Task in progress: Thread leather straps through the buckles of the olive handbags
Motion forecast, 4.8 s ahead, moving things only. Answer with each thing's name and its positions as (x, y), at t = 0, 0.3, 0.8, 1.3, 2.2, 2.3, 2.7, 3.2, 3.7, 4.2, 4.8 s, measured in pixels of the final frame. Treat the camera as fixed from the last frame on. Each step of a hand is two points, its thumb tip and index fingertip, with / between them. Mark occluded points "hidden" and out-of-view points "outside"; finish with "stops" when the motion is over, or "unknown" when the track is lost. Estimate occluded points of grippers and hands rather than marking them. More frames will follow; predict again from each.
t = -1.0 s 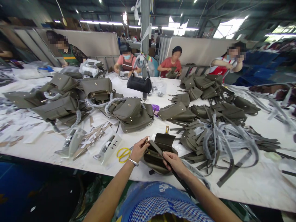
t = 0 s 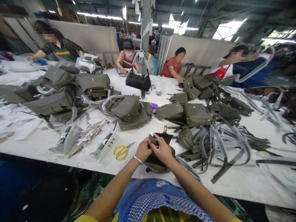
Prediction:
plastic-wrapped olive strap: (181, 163) (181, 163) (170, 149) (175, 146) (180, 150) (179, 154) (172, 154) (164, 156) (162, 161) (161, 156) (160, 152)
left hand: (155, 147)/(157, 143) (159, 151)/(160, 147) (159, 147)/(158, 143) (160, 149)/(160, 141) (161, 149)/(160, 145) (161, 151)/(161, 145) (156, 153)/(156, 146) (151, 146)/(153, 145) (157, 154)/(158, 147) (147, 149)/(145, 150) (119, 139)/(118, 141)
right hand: (151, 143)/(154, 134) (157, 134)/(151, 131) (187, 125)/(182, 125) (169, 141)/(165, 140) (162, 150)/(159, 147) (165, 147)/(162, 144) (187, 135)/(185, 133) (174, 148)/(172, 147) (161, 153)/(159, 148) (157, 151)/(157, 145) (156, 146)/(157, 144)

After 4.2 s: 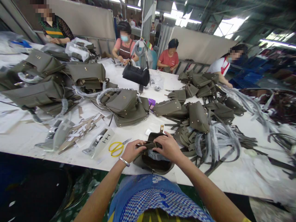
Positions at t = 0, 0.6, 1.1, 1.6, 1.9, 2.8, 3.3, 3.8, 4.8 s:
plastic-wrapped olive strap: (158, 155) (157, 151) (161, 152) (165, 157) (164, 157) (166, 155) (165, 154) (156, 155) (153, 153)
left hand: (145, 147)/(142, 148) (114, 137)/(114, 138) (154, 149)/(155, 143) (162, 151)/(161, 143) (157, 151)/(156, 146) (153, 157)/(153, 153) (150, 155)/(149, 150) (152, 158)/(150, 151) (149, 155)/(147, 149)
right hand: (154, 150)/(155, 144) (154, 145)/(155, 142) (156, 142)/(154, 139) (169, 136)/(168, 137) (172, 136)/(171, 140) (185, 133)/(183, 136) (191, 132)/(187, 134) (158, 152)/(162, 158) (151, 157)/(149, 150)

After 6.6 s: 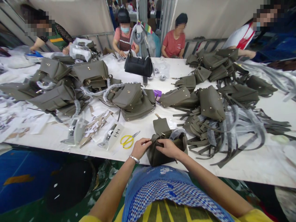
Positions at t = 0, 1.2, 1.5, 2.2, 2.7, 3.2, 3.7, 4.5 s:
olive handbag: (164, 150) (169, 149) (169, 151) (170, 149) (173, 149) (172, 151) (172, 150) (170, 147)
plastic-wrapped olive strap: (176, 133) (181, 133) (181, 133) (178, 142) (180, 133) (181, 131) (181, 131) (172, 135)
left hand: (151, 143)/(151, 141) (159, 142)/(160, 139) (160, 144)/(159, 144) (161, 147)/(161, 143) (165, 145)/(166, 143) (164, 143)/(164, 148) (166, 144)/(165, 150) (157, 134)/(155, 129)
right hand: (158, 147)/(158, 149) (164, 143)/(164, 145) (163, 145)/(164, 148) (159, 154)/(157, 152) (167, 148)/(165, 139) (180, 132)/(175, 130) (186, 131)/(181, 128) (181, 140)/(177, 132)

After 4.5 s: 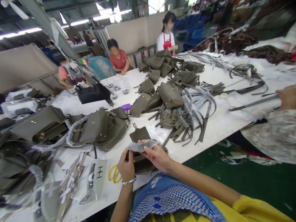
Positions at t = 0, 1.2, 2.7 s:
left hand: (131, 152)/(129, 147) (130, 157)/(132, 160) (132, 160)/(128, 154)
right hand: (145, 149)/(141, 142) (150, 145)/(152, 151) (133, 159)/(137, 161)

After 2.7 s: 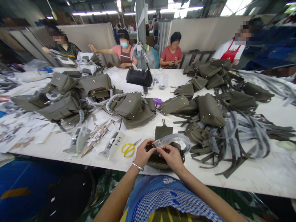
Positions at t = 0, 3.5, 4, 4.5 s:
left hand: (156, 148)/(154, 141) (130, 139)/(130, 138) (146, 143)/(145, 145) unknown

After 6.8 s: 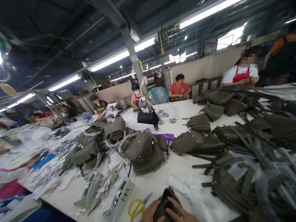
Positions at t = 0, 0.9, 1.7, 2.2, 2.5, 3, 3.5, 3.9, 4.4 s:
olive handbag: (166, 207) outside (179, 217) (198, 220) stops
plastic-wrapped olive strap: hidden hidden hidden (245, 178) (199, 210) (189, 214) (169, 214) outside (167, 212)
left hand: outside/(161, 204) (158, 218)/(157, 200) (166, 209)/(164, 192) (194, 187)/(194, 180) (203, 183)/(207, 192) (181, 216)/(180, 216) (165, 221)/(164, 218) outside (166, 215)/(174, 207)
right hand: outside/(166, 210) outside unknown

